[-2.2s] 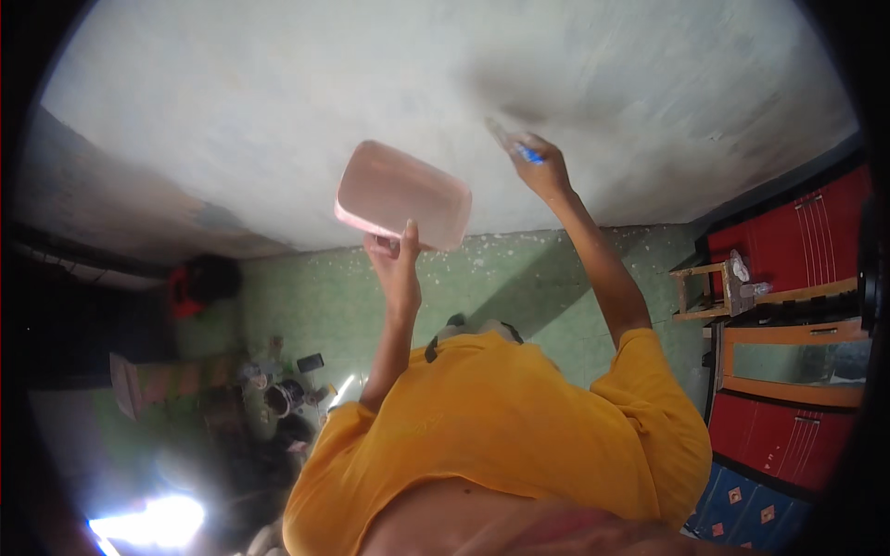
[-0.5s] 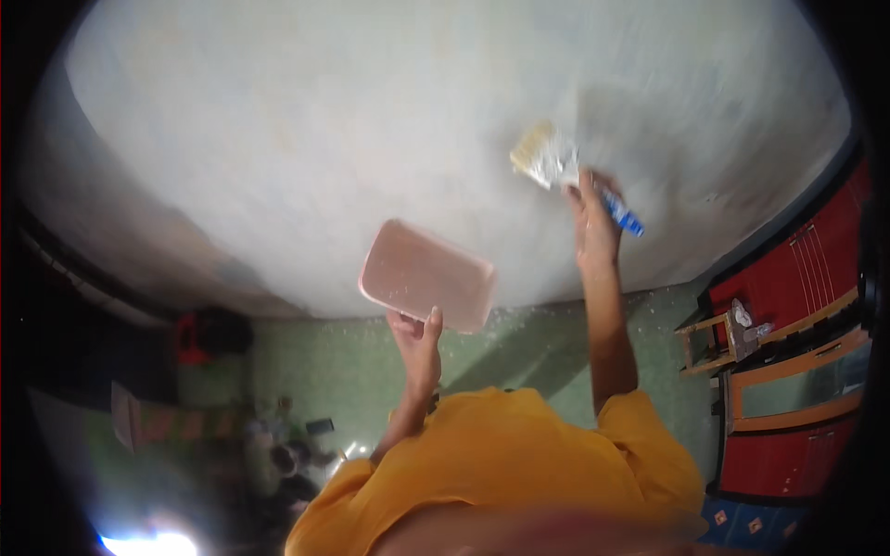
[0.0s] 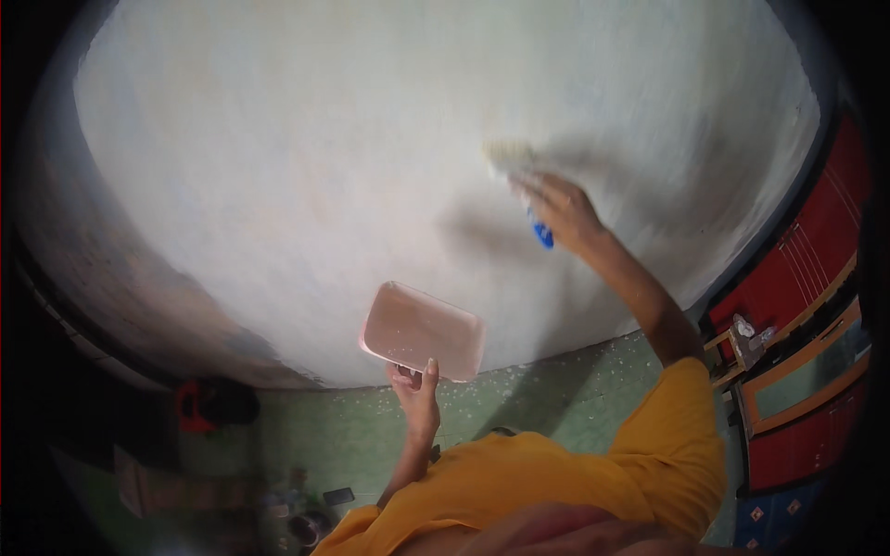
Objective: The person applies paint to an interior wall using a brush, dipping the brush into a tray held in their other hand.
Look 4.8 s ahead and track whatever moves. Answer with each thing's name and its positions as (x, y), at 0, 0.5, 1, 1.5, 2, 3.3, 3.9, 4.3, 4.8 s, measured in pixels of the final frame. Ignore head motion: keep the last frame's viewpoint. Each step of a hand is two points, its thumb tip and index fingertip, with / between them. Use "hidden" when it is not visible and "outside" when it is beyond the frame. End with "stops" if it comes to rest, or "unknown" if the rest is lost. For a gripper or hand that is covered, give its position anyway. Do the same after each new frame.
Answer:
pink plastic paint container: (423, 331) (441, 331) (438, 352) (439, 370) (440, 377) (435, 381) (407, 372) (391, 360) (382, 355)
blue-handled paintbrush: (524, 192) outside (516, 128) (490, 199) hidden (508, 25) (477, 241) (480, 152) (501, 144)
left hand: (433, 361)/(404, 344) (451, 358)/(423, 346) (450, 377)/(427, 370) (451, 394)/(425, 384) (454, 401)/(426, 391) (448, 403)/(422, 393) (418, 396)/(393, 385) (394, 385)/(378, 373) (387, 379)/(369, 364)
right hand: (535, 190)/(517, 173) outside (525, 129)/(507, 117) (501, 193)/(482, 176) outside (509, 34)/(518, 33) (489, 231)/(467, 223) (494, 163)/(467, 142) (487, 144)/(474, 130)

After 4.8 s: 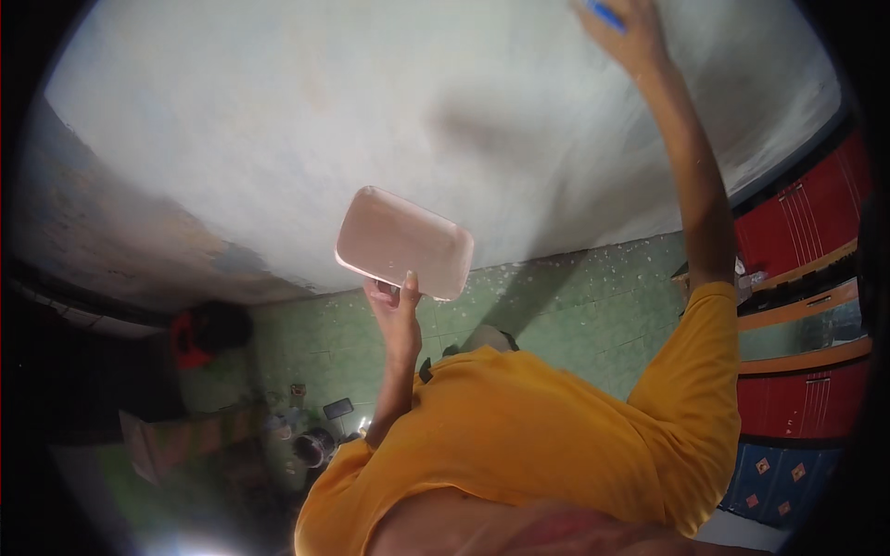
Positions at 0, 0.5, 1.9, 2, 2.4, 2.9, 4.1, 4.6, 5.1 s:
pink plastic paint container: (405, 243) (403, 244) (451, 254) (456, 255) (452, 273) (398, 265) (379, 241) stops
blue-handled paintbrush: (592, 6) (499, 177) (560, 269) (558, 269) (597, 163) (481, 149) outside (473, 8) (451, 75)
left hand: (414, 273)/(386, 256) (410, 271)/(385, 254) (469, 288)/(427, 266) (474, 290)/(433, 269) (469, 303)/(436, 286) (413, 293)/(382, 280) (390, 269)/(366, 256) (387, 273)/(363, 261) (391, 275)/(367, 264)
right hand: (574, 2)/outside (499, 174)/(496, 163) (583, 254)/(569, 256) (581, 256)/(568, 257) (600, 160)/(602, 152) (492, 132)/(473, 118) outside (472, 8)/outside (468, 65)/(441, 54)

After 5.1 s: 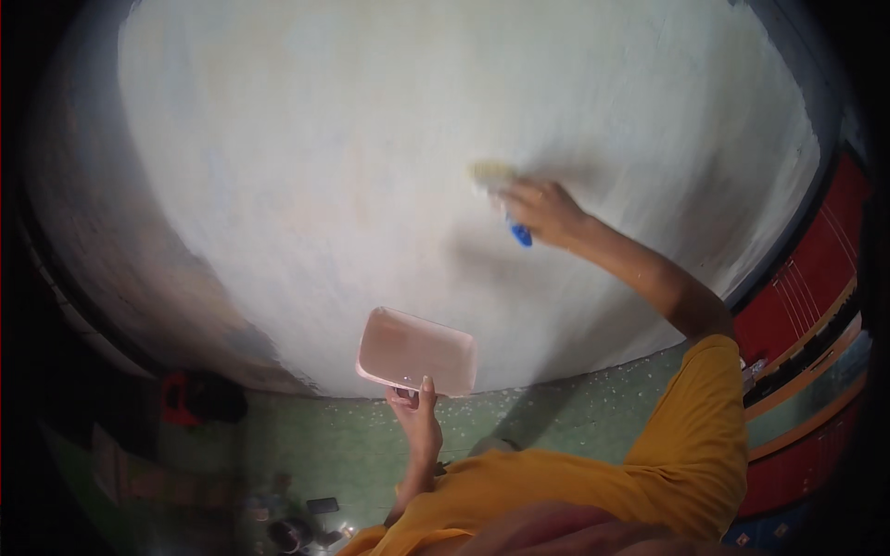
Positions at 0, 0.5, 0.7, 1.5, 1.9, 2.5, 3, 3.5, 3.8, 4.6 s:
blue-handled paintbrush: (505, 200) outside (532, 145) (503, 154) (513, 134) (528, 100) (540, 72) (562, 7) outside hidden
right hand: (520, 192)/(499, 180) outside (543, 141)/(526, 122) (518, 153)/(501, 142) outside outside (538, 75)/(530, 60) (571, 22)/(565, 2) outside (533, 3)/outside

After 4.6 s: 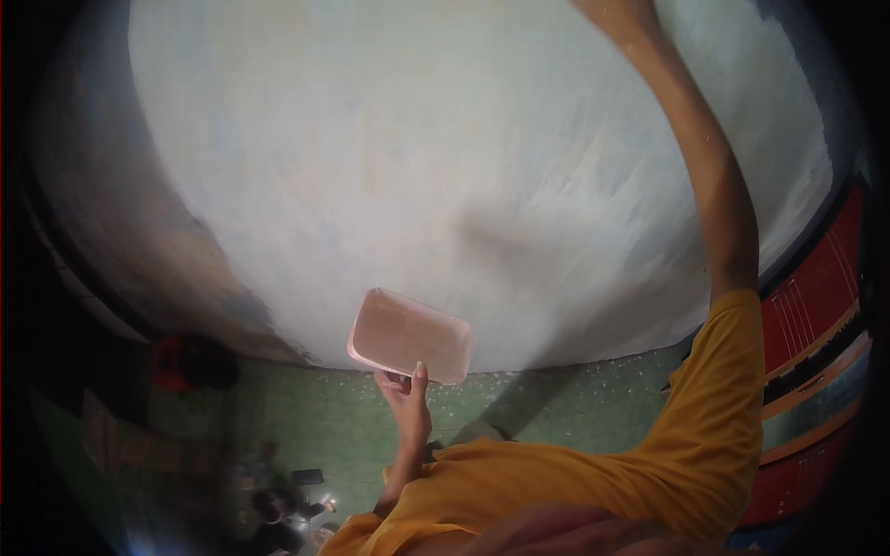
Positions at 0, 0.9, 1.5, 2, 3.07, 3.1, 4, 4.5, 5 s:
pink plastic paint container: (410, 336) (398, 331) (411, 364) (407, 357) (387, 360) (386, 362) (396, 362) (390, 361) (386, 361)
blue-handled paintbrush: hidden (501, 345) (489, 373) (497, 360) (520, 179) (529, 156) (491, 143) (473, 138) (468, 154)
left hand: (419, 367)/(392, 356) (419, 363)/(382, 343) (435, 394)/(395, 374) (419, 389)/(387, 368) (397, 393)/(368, 372) (398, 393)/(369, 371) (406, 389)/(381, 374) (401, 388)/(379, 378) (398, 387)/(374, 378)
right hand: outside (488, 331)/(491, 328) (490, 359)/(492, 363) (514, 353)/(500, 351) (519, 188)/(511, 170) (530, 158)/(523, 137) outside (475, 139)/(460, 124) (479, 144)/(461, 128)

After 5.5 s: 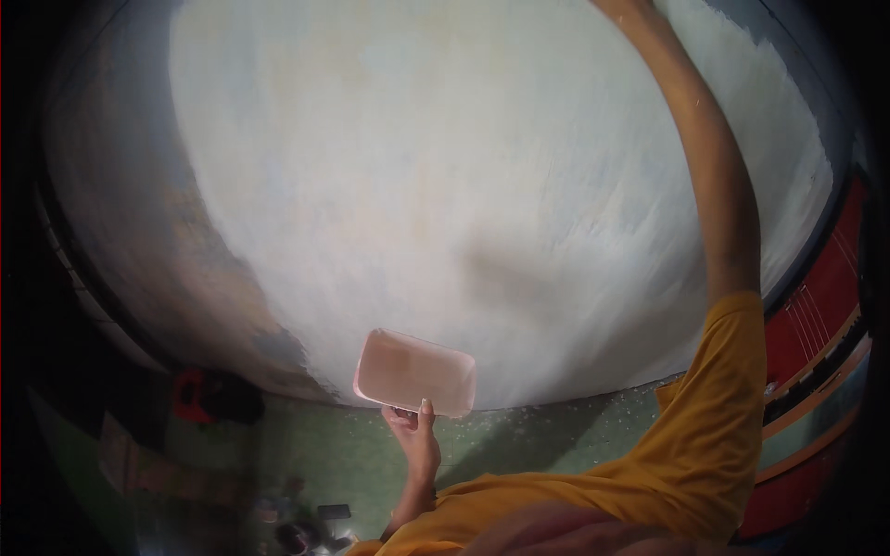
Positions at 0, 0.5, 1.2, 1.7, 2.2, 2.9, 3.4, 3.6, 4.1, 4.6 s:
pink plastic paint container: (414, 373) (415, 366) (424, 364) (460, 380) (425, 399) (402, 395) stops
blue-handled paintbrush: (524, 118) (566, 43) (572, 267) (577, 409) (534, 412) (541, 360) (585, 70) (535, 195) (526, 200) (516, 205)
left hand: (426, 400)/(398, 388) (423, 396)/(396, 380) (430, 396)/(401, 382) (495, 434)/(421, 399) (467, 443)/(408, 409) (416, 435)/(379, 414) (418, 425)/(385, 405) stops
right hand: outside (562, 48)/(555, 34) (561, 260)/(560, 248) (566, 386)/(566, 381) (534, 391)/(529, 390) (558, 348)/(551, 342) (583, 71)/(568, 43) (541, 188)/(518, 168) outside (519, 203)/(494, 186)

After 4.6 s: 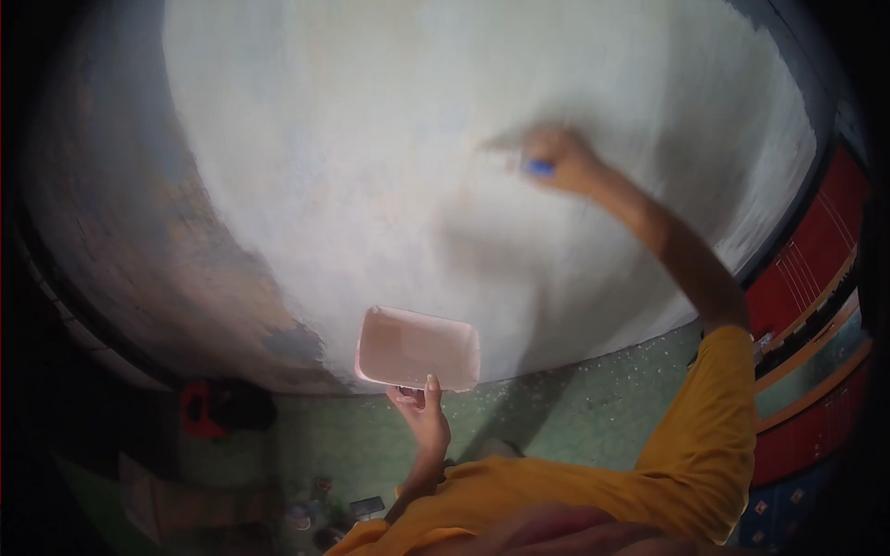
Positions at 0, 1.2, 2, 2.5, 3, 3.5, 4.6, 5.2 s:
blue-handled paintbrush: (516, 158) hidden hidden (502, 23) (479, 183) (489, 74) (561, 33) (546, 211)
right hand: (519, 156)/(494, 142) outside outside (487, 38)/(485, 24) (491, 166)/(471, 150) (503, 80)/(494, 67) (563, 44)/(552, 29) (557, 195)/(539, 184)

